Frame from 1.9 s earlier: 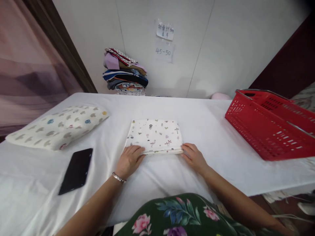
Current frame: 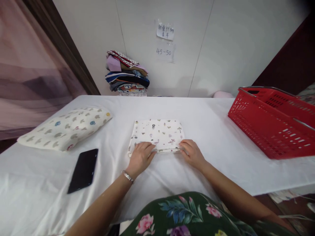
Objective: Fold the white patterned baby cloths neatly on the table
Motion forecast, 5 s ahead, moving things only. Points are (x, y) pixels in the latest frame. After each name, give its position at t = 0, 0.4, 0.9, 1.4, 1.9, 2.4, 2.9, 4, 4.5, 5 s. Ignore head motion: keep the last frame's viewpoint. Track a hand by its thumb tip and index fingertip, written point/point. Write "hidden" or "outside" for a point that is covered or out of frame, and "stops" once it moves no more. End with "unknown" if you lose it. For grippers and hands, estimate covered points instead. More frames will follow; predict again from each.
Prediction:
left hand: (154, 152)/(155, 148) (157, 148)/(158, 147) (173, 148)/(175, 148) (178, 148)/(179, 149) (180, 149)/(180, 150) (176, 154)/(178, 145) (177, 150)/(177, 148) (163, 153)/(164, 153) (139, 154)/(139, 153) (136, 150)/(134, 152)

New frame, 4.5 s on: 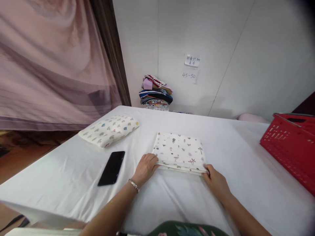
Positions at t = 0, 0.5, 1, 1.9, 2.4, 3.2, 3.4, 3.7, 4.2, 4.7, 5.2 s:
left hand: (159, 164)/(159, 163) (158, 159)/(155, 161) (164, 154)/(160, 145) (166, 148)/(163, 142) (173, 166)/(174, 164) (176, 163)/(177, 164) (177, 164)/(178, 164) (175, 166)/(177, 166) (174, 166)/(177, 168) (165, 163)/(168, 164) (161, 166)/(163, 165)
right hand: (206, 173)/(205, 170) (207, 170)/(205, 166) (188, 154)/(191, 146) (189, 146)/(190, 140) (189, 167)/(184, 165) (190, 166)/(187, 167) (188, 166)/(185, 165) (189, 169)/(185, 170) (187, 170)/(184, 166) (189, 170)/(184, 169) (191, 175)/(183, 169)

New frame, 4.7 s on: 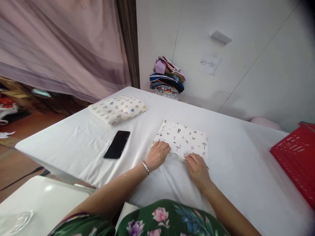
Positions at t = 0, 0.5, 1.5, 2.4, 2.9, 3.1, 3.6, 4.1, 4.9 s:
left hand: (167, 150)/(169, 151) (163, 151)/(165, 151) (174, 147)/(172, 141) (171, 141)/(168, 132) (172, 136)/(168, 129) stops
right hand: (189, 161)/(184, 158) (190, 165)/(183, 159) (192, 155)/(193, 147) (192, 139)/(194, 133) (200, 142)/(199, 137) (207, 155)/(205, 151) (205, 167)/(205, 163) (206, 166)/(204, 163) (189, 151)/(190, 144)

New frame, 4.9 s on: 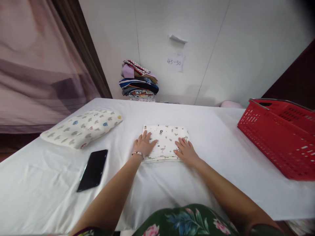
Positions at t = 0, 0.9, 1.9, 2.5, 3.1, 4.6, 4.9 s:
folded white baby cloth with small flamingo and tree prints: (165, 142) (167, 143) (175, 137) (177, 137) (175, 137) stops
left hand: (156, 140)/(151, 134) (154, 140)/(146, 133) (156, 137)/(153, 139) (164, 149)/(155, 143) (163, 151)/(155, 143) (161, 150)/(155, 142) (162, 149)/(154, 140)
right hand: (175, 151)/(175, 142) (180, 140)/(181, 133) (191, 130)/(199, 123) (193, 136)/(197, 129) (170, 135)/(171, 128) (199, 147)/(198, 142) (186, 148)/(183, 147)

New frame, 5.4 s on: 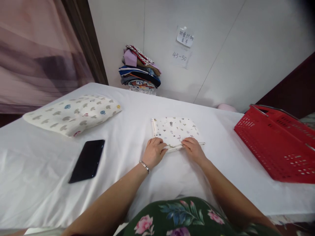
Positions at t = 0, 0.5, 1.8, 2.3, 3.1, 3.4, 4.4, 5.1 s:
right hand: (184, 145)/(180, 143) (186, 145)/(181, 143) (184, 146)/(179, 144) (190, 146)/(186, 141) (198, 143)/(194, 140) (195, 142)/(191, 141) (196, 139)/(194, 140) (196, 142)/(193, 142)

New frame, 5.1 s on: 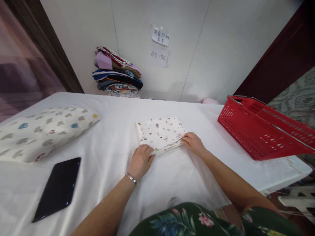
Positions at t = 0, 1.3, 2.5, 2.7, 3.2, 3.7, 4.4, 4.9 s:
right hand: (184, 140)/(182, 141) (187, 141)/(183, 140) (185, 142)/(180, 141) (187, 139)/(182, 138) (185, 140)/(181, 139) (184, 141)/(180, 139) (189, 139)/(186, 137) (191, 139)/(189, 138)

